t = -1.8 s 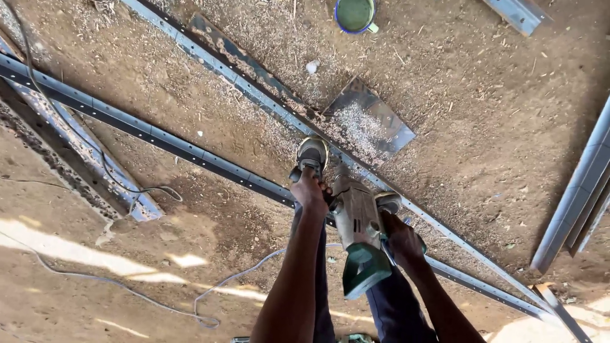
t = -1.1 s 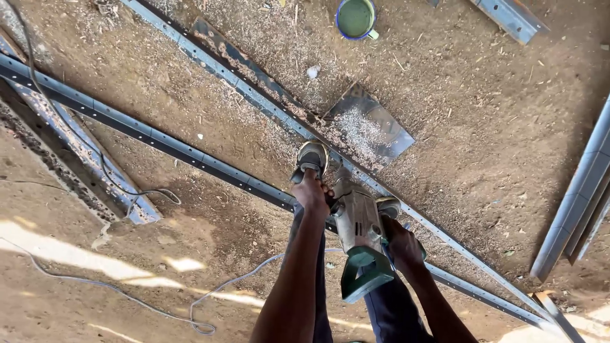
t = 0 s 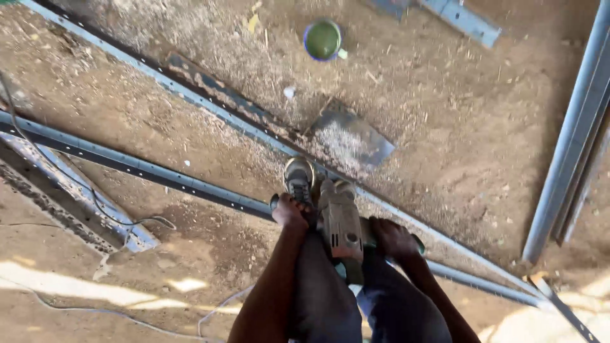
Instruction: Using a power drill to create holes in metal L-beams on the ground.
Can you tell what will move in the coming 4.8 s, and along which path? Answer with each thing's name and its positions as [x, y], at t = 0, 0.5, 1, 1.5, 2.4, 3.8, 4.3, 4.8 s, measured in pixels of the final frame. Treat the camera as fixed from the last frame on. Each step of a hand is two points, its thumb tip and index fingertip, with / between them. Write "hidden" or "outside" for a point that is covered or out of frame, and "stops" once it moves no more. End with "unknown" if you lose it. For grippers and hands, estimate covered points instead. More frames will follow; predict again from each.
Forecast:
grey and green two-handled power drill: [343, 227] [352, 221] [350, 223] [347, 222] [347, 220] [351, 217] [336, 232] [329, 217]
left hand: [291, 193]/[291, 199] [296, 193]/[298, 198] [295, 194]/[297, 199] [295, 195]/[295, 199] [295, 193]/[296, 198] [292, 188]/[310, 199] [275, 186]/[282, 193] [282, 167]/[281, 169]
right hand: [376, 235]/[374, 223] [381, 231]/[377, 212] [377, 232]/[376, 216] [379, 228]/[379, 216] [381, 229]/[380, 215] [390, 230]/[386, 215] [366, 239]/[360, 214] [360, 231]/[355, 208]

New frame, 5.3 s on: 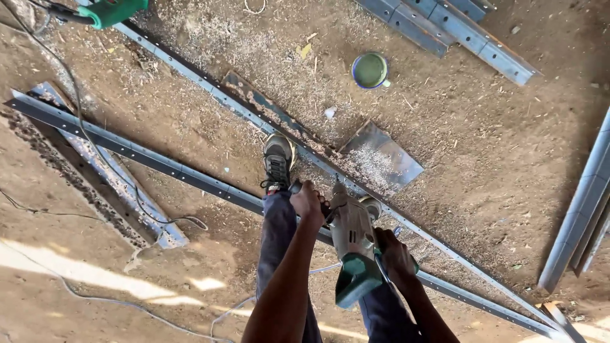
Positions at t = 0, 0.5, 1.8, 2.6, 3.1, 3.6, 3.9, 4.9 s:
grey and green two-handled power drill: [354, 236] [355, 236] [355, 234] [350, 234] [340, 232] [335, 231] [335, 232] [340, 223]
left hand: [314, 188]/[311, 193] [313, 187]/[309, 188] [309, 186]/[310, 189] [300, 191]/[297, 197] [298, 204]/[298, 193] [300, 203]/[298, 199] [296, 196]/[293, 200] unknown
right hand: [380, 245]/[376, 239] [380, 236]/[375, 240] [380, 251]/[372, 226] [381, 247]/[373, 229] [373, 246]/[368, 225] [364, 250]/[364, 225] [366, 248]/[363, 228] [368, 239]/[364, 227]

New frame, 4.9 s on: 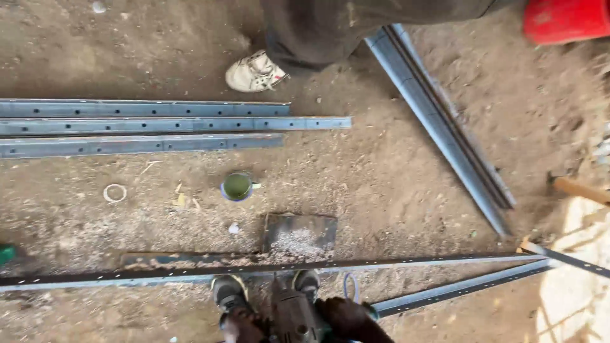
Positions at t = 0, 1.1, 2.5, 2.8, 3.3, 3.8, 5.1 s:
right hand: [327, 316]/[318, 306] [323, 332]/[317, 304] [341, 330]/[328, 301] [328, 334]/[328, 312] [327, 321]/[327, 310] [327, 319]/[327, 314] [323, 318]/[325, 317]

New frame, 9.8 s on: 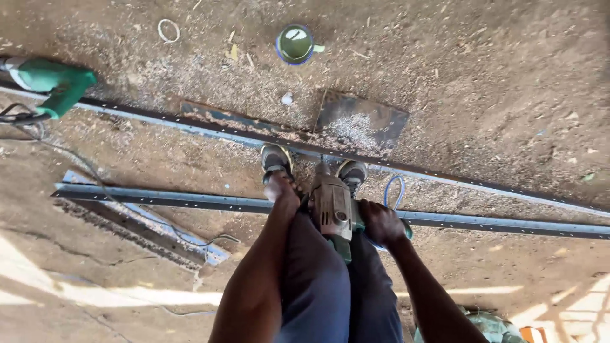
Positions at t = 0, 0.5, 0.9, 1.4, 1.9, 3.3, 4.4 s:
grey and green two-handled power drill: [334, 209] [332, 210] [338, 203] [338, 214] [333, 220] [326, 204] [318, 206]
left hand: [282, 173]/[291, 177] [283, 175]/[289, 179] [278, 171]/[289, 177] [291, 175]/[297, 180] [275, 176]/[277, 178] [280, 178]/[283, 181] [266, 171]/[272, 180]
right hand: [367, 217]/[365, 213] [369, 218]/[366, 213] [372, 209]/[368, 198] [375, 234]/[372, 206] [373, 226]/[361, 205] [365, 214]/[359, 199] [354, 213]/[348, 204]

